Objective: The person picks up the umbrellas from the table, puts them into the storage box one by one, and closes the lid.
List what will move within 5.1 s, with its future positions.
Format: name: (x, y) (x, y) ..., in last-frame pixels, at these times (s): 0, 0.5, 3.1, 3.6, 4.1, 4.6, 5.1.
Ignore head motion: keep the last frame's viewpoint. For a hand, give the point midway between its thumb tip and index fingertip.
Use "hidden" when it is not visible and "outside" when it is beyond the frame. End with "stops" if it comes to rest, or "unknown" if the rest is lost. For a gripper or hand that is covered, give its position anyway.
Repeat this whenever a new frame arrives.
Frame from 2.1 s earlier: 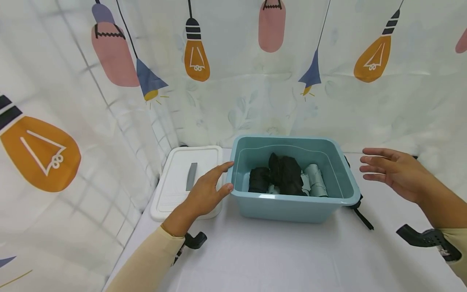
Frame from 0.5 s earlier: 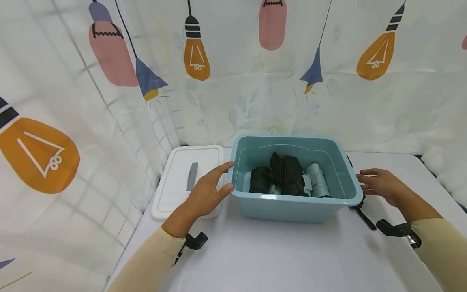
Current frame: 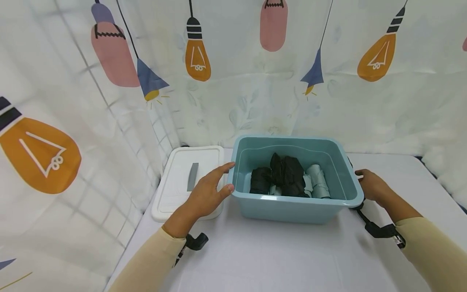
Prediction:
black folded umbrella with wrist strap: (359, 192) (359, 179) hidden hidden (348, 141) (331, 143) (319, 143)

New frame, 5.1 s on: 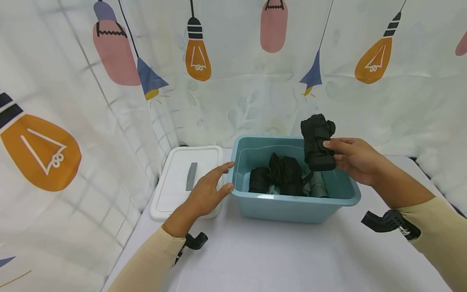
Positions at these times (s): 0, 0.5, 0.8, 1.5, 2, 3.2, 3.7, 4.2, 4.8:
black folded umbrella with wrist strap: (318, 143) (304, 144) (295, 146) (284, 151) (260, 165) (252, 174) stops
right hand: (320, 142) (305, 143) (297, 145) (287, 148) (274, 154) (306, 161) (331, 174) (349, 193) (353, 210)

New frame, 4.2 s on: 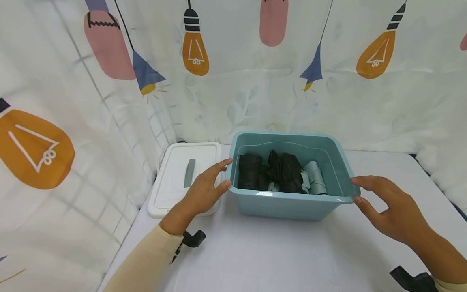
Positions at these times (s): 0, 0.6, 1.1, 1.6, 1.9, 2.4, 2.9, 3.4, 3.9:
left hand: (225, 170) (225, 170) (224, 171) (206, 160) (188, 162) (180, 168) (181, 171) (180, 175) (179, 179)
right hand: (348, 191) (353, 208) (355, 204) stops

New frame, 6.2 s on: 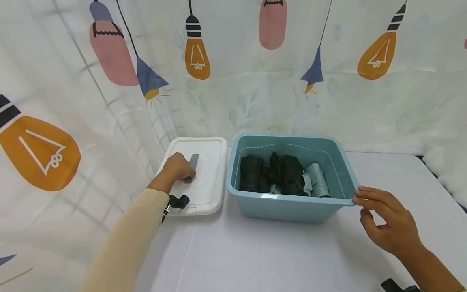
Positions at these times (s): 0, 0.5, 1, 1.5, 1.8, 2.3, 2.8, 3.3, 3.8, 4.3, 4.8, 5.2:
white box lid with gray handle: (191, 172) (190, 169) (190, 166) (190, 162) (190, 161) (190, 157) (190, 154) (192, 151) (196, 151) (203, 151) (208, 152) (214, 152)
left hand: (180, 172) (179, 171) (179, 167) (179, 163) (179, 161) (179, 157) (179, 153) (181, 149) (186, 150) (191, 150) (196, 150) (203, 150)

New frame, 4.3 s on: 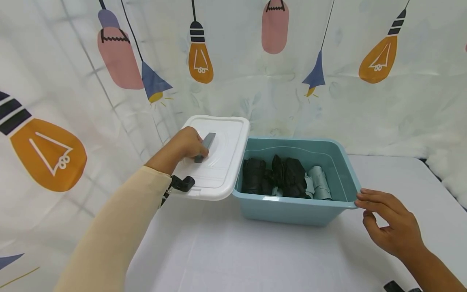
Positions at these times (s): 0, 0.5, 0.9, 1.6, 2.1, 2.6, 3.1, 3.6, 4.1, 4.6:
white box lid with gray handle: (206, 153) (211, 154) (217, 154) (225, 154) (231, 154) (238, 155) (244, 156) (251, 157) (254, 158) (258, 159)
left hand: (194, 152) (200, 152) (206, 152) (214, 152) (220, 151) (228, 151) (233, 152) (240, 153) (243, 155) (247, 156)

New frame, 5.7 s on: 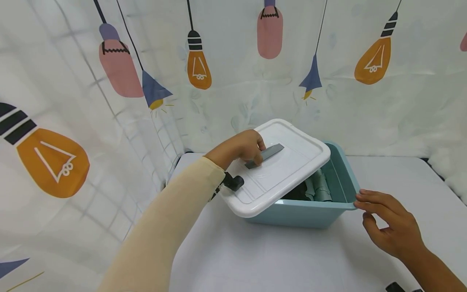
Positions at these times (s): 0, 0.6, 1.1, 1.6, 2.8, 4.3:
white box lid with gray handle: (267, 162) (269, 162) (273, 162) (278, 163) (287, 165) hidden
left hand: (255, 159) (258, 159) (261, 158) (264, 159) (270, 161) unknown

